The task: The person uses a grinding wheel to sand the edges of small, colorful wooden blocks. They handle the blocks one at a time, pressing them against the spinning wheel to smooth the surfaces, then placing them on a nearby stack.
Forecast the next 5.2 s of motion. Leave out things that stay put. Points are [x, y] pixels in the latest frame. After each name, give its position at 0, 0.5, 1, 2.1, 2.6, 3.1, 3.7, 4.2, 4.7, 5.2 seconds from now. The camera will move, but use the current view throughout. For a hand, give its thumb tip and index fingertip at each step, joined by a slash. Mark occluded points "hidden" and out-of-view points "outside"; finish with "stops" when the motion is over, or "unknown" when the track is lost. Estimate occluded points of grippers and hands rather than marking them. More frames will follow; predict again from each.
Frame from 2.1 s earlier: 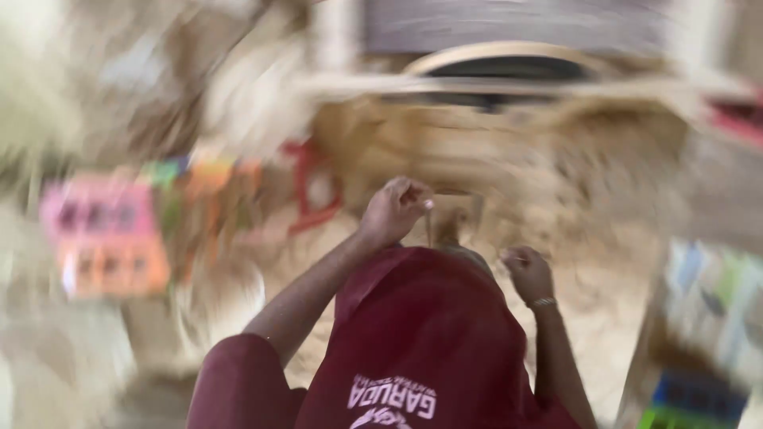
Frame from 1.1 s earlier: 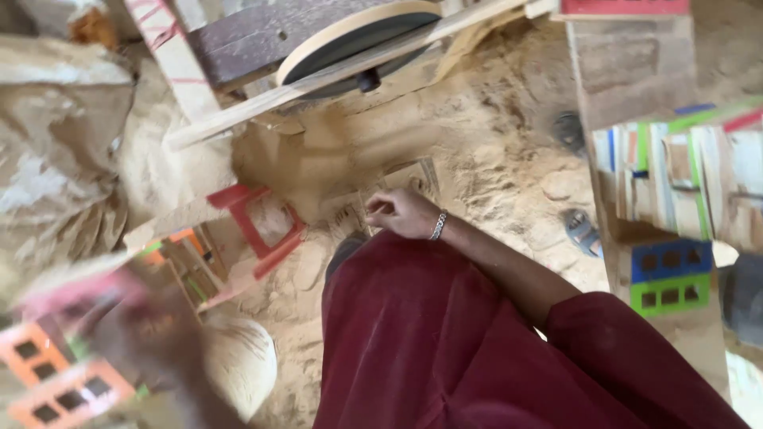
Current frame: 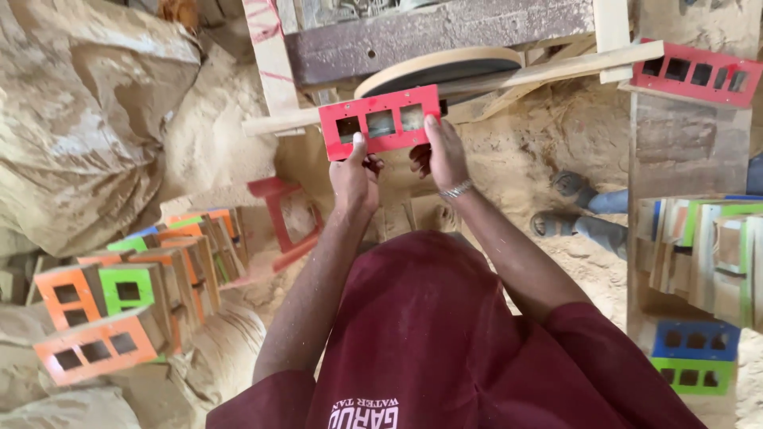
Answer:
red wooden block with three square holes: [380, 122] [371, 113] [430, 106] [563, 55] [461, 137] [416, 116] [492, 95] [547, 87] [470, 188] [421, 140]
left hand: [358, 139]/[358, 139] [353, 129]/[357, 131] [410, 124]/[413, 127] [531, 81]/[530, 85] [425, 157]/[425, 146] [397, 129]/[400, 130] [467, 116]/[470, 125] [501, 115]/[506, 116] [460, 185]/[460, 160] [408, 133]/[420, 140]
right hand: [433, 120]/[421, 128] [426, 103]/[415, 122] [487, 95]/[469, 119] [627, 62]/[591, 62] [527, 139]/[505, 133] [473, 100]/[455, 123] [549, 82]/[524, 106] [610, 82]/[586, 100] [488, 171]/[493, 153] [438, 116]/[425, 131]

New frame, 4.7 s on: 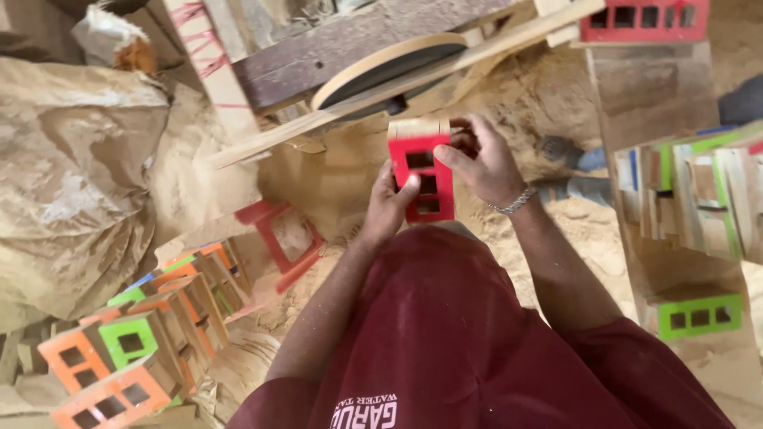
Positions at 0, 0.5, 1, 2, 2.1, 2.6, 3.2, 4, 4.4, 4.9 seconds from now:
red wooden block with three square holes: [423, 173] [380, 138] [407, 129] [479, 147] [470, 155] [408, 188] [378, 140] [460, 105] [424, 179] [352, 131]
left hand: [420, 173]/[417, 149] [365, 133]/[379, 138] [391, 120]/[398, 130] [467, 148]/[454, 109] [459, 184]/[448, 145] [403, 196]/[391, 166] [369, 139]/[376, 146] [451, 102]/[451, 116] [406, 181]/[406, 164] [341, 148]/[338, 142]
right hand: [438, 153]/[442, 135] [389, 112]/[383, 129] [413, 96]/[410, 122] [493, 126]/[487, 100] [483, 172]/[483, 135] [429, 182]/[425, 163] [386, 115]/[386, 137] [473, 76]/[459, 93] [432, 166]/[441, 144] [400, 113]/[393, 142]

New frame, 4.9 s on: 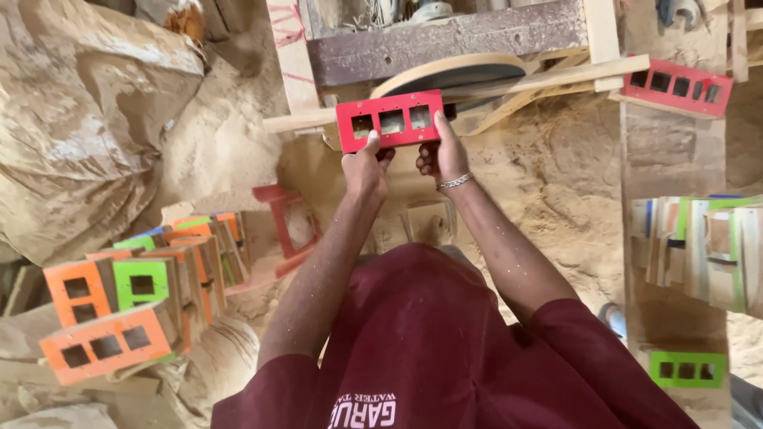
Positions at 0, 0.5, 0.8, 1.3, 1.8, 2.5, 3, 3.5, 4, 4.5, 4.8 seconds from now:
red wooden block with three square holes: [390, 120] [394, 129] [430, 125] [464, 110] [506, 92] [484, 176] [438, 130] [448, 110] [509, 117] [459, 175] [430, 146]
left hand: [374, 135]/[371, 130] [380, 143]/[375, 137] [415, 137]/[413, 133] [449, 124]/[445, 123] [489, 105]/[484, 110] [455, 199]/[449, 165] [416, 145]/[417, 139] [432, 126]/[429, 123] [480, 140]/[482, 142] [447, 174]/[451, 169] [418, 138]/[427, 149]
right hand: [441, 114]/[426, 140] [451, 116]/[437, 146] [487, 111]/[466, 136] [523, 97]/[499, 122] [569, 77]/[551, 105] [529, 199]/[533, 160] [493, 125]/[476, 143] [504, 96]/[483, 119] [559, 106]/[549, 121] [476, 164]/[474, 161] [448, 130]/[438, 146]

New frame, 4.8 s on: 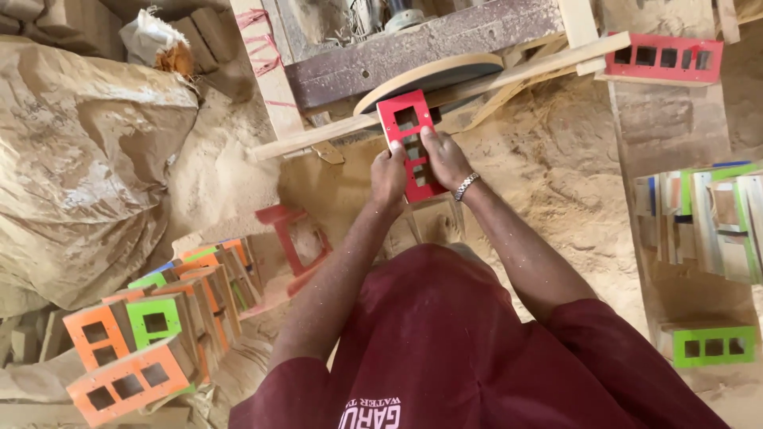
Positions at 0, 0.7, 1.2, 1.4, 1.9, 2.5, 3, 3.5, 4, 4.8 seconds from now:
red wooden block with three square holes: [412, 147] [454, 137] [477, 117] [482, 121] [420, 160] [410, 95] [427, 87] [463, 76] [503, 141] [657, 360]
left hand: [399, 141]/[411, 151] [442, 130]/[446, 141] [465, 120]/[467, 131] [475, 117]/[466, 125] [417, 164]/[423, 166] [389, 100]/[395, 98] [409, 93]/[414, 91] [449, 82]/[452, 82] [471, 145]/[479, 143] [430, 181]/[429, 182]
right hand: [426, 129]/[421, 146] [469, 115]/[464, 135] [494, 99]/[480, 116] [499, 103]/[485, 120] [443, 169]/[456, 145] [452, 84]/[437, 92] [467, 73]/[459, 86] [510, 61]/[501, 73] [579, 159]/[532, 146] [607, 354]/[625, 358]

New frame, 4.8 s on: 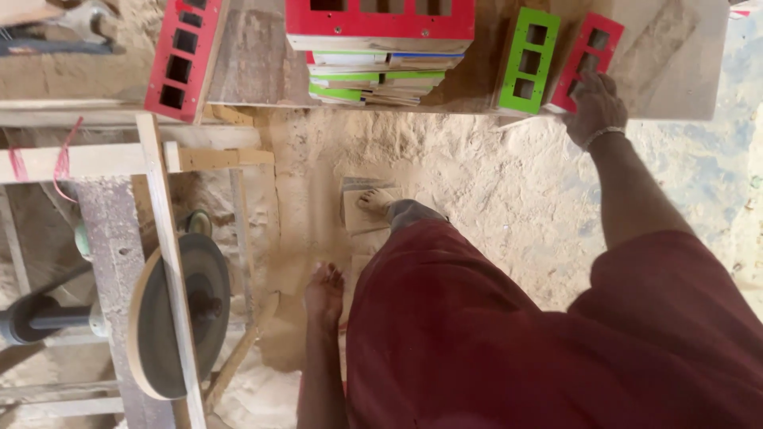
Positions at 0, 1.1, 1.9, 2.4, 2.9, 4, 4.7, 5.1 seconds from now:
orange wooden block with three square holes: outside outside outside [300, 416] [248, 389] [231, 314] [216, 275] [262, 415]
left hand: [320, 266]/[323, 264] outside outside [312, 424]/[312, 414] [265, 388]/[271, 382] [247, 318]/[255, 313] [239, 282]/[239, 275] [293, 416]/[264, 397]
right hand: [558, 118]/[571, 98] [403, 222]/[405, 208] outside/[337, 420] [323, 372]/[307, 361] [240, 344]/[268, 342] [224, 257]/[255, 256] [213, 229]/[228, 220] [298, 362]/[264, 333]

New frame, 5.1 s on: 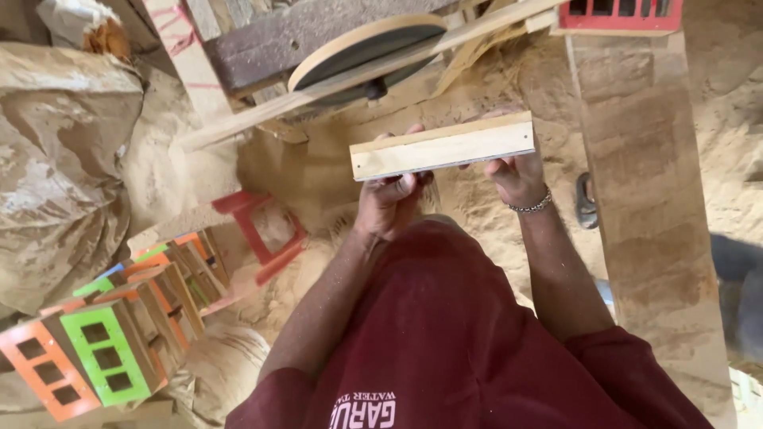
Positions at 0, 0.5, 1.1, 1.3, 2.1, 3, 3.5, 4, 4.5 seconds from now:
orange wooden block with three square holes: [441, 147] [389, 178] [333, 116] [320, 109] [363, 94] [464, 127] [366, 146] [353, 126] [385, 117]
left hand: [412, 177]/[400, 140] [337, 214]/[316, 163] [302, 144]/[314, 144] [285, 131]/[301, 130] [329, 112]/[343, 117] [427, 159]/[411, 145] [354, 132]/[363, 126] [340, 115]/[355, 124] [374, 107]/[382, 120]
right hand: [491, 168]/[489, 125] [448, 187]/[453, 149] [388, 95]/[375, 118] [369, 83]/[364, 114] [415, 68]/[404, 94] [491, 113]/[500, 102] [378, 130]/[377, 132] [366, 105]/[371, 117] [399, 95]/[399, 111]

